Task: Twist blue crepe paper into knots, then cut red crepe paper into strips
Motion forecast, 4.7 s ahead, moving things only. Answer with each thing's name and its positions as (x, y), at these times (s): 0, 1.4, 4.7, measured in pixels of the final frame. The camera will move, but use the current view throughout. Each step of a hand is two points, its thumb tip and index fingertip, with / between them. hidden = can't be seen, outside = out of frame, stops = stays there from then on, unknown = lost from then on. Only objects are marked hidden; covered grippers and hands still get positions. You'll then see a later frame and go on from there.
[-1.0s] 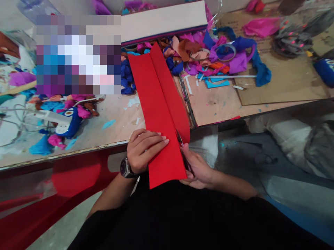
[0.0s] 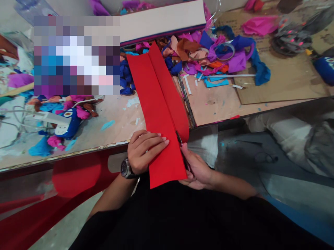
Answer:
red crepe paper sheet: (159, 116) (161, 121) (160, 124)
left hand: (159, 148)/(169, 142) (161, 155)/(172, 150) (157, 146)/(168, 135)
right hand: (185, 142)/(182, 168) (180, 138)/(166, 153) unknown

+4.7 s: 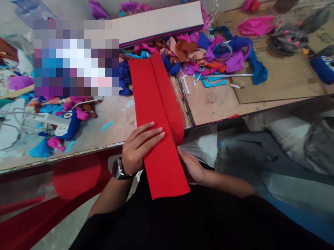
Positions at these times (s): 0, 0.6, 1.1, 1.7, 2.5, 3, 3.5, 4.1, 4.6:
small pink-handled scissors: hidden (175, 141) (175, 140) (176, 137) (174, 137) (175, 136) stops
left hand: (156, 145)/(166, 134) (158, 150)/(166, 139) (159, 151)/(166, 140) (159, 152)/(167, 140) (160, 153)/(167, 140) (160, 154)/(168, 142) (163, 158)/(170, 145) stops

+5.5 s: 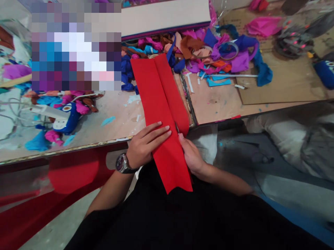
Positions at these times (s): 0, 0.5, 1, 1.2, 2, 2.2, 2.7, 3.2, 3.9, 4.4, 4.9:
red crepe paper sheet: (163, 122) (163, 124) (165, 127) (166, 128) (166, 128) (166, 127) (163, 121) (158, 121) (146, 121) (85, 168) (165, 72)
small pink-handled scissors: (178, 132) (177, 131) (179, 130) (179, 130) (177, 129) (178, 129) (177, 132) (172, 138) (185, 146) (209, 137) (200, 121)
left hand: (163, 144)/(172, 132) (162, 146)/(171, 135) (162, 148)/(170, 136) (163, 150)/(172, 138) (164, 151)/(172, 138) (164, 152)/(172, 138) (151, 136)/(169, 131) (144, 138)/(164, 133) (120, 138)/(127, 126) unknown

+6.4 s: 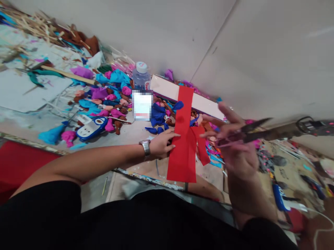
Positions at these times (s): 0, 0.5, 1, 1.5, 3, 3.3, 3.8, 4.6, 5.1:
red crepe paper sheet: (185, 135) (183, 130) (183, 133) (185, 128) (181, 128) (180, 131) (181, 133) stops
small pink-handled scissors: (241, 133) (203, 138) (193, 147) hidden (162, 197) (163, 194) (164, 197) stops
left hand: (174, 145)/(181, 137) (176, 147)/(181, 136) (172, 131)/(181, 126) (173, 140)/(178, 142) (160, 160)/(161, 159) (158, 173)/(161, 165) (158, 179)/(168, 177) (160, 179)/(166, 179) (159, 178)/(165, 179)
right hand: (234, 146)/(212, 137) (203, 138)/(197, 142) (198, 145)/(192, 145) unknown

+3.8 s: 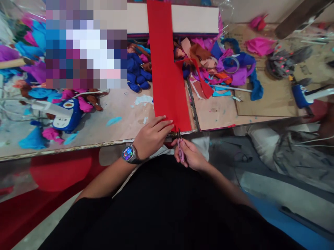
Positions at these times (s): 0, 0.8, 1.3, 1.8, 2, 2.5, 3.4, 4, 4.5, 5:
red crepe paper sheet: (167, 68) (167, 70) (167, 70) (167, 70) (167, 70) (168, 69) (171, 73) (172, 84) (177, 91) (175, 93)
small pink-handled scissors: (180, 144) (182, 145) (182, 144) (182, 144) (182, 144) (182, 145) (203, 151) (201, 122) (210, 119) (207, 58)
left hand: (167, 132)/(176, 126) (168, 131)/(175, 128) (167, 132)/(174, 129) (168, 132)/(173, 129) (167, 132)/(174, 128) (167, 132)/(173, 128) (165, 132)/(173, 128) (167, 139)/(177, 128) (165, 142)/(179, 132) (164, 144)/(176, 131)
right hand: (180, 140)/(173, 146) (181, 139)/(173, 146) (181, 139)/(176, 147) (182, 139)/(177, 147) (181, 139)/(177, 147) (182, 139)/(177, 147) (197, 148)/(195, 155) (186, 126)/(186, 121) (197, 121)/(194, 116) (201, 62)/(202, 60)

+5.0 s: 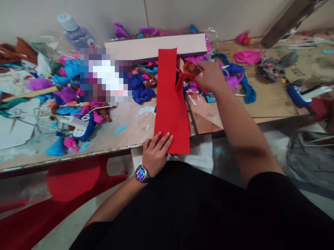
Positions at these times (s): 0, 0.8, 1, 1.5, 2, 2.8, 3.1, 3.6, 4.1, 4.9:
red crepe paper sheet: (172, 103) (172, 103) (172, 102) (172, 102) (173, 100) (176, 97) stops
small pink-handled scissors: (197, 72) (192, 88) (193, 90) (191, 91) (216, 99) (194, 165) (195, 165) (195, 162) (194, 157) (195, 158)
left hand: (164, 148)/(175, 135) (165, 148)/(175, 134) (166, 148)/(175, 134) (165, 148)/(174, 132) (171, 148)/(179, 134) (179, 147)/(190, 137) (180, 147)/(190, 138) (182, 148)/(191, 139) (183, 147)/(190, 138) (186, 148)/(190, 145)
right hand: (192, 76)/(193, 74) (191, 100)/(190, 95) (191, 102)/(189, 100) (188, 101)/(189, 100) (217, 93)/(204, 101) (194, 164)/(186, 166) (195, 163)/(187, 164) (195, 157)/(187, 160) stops

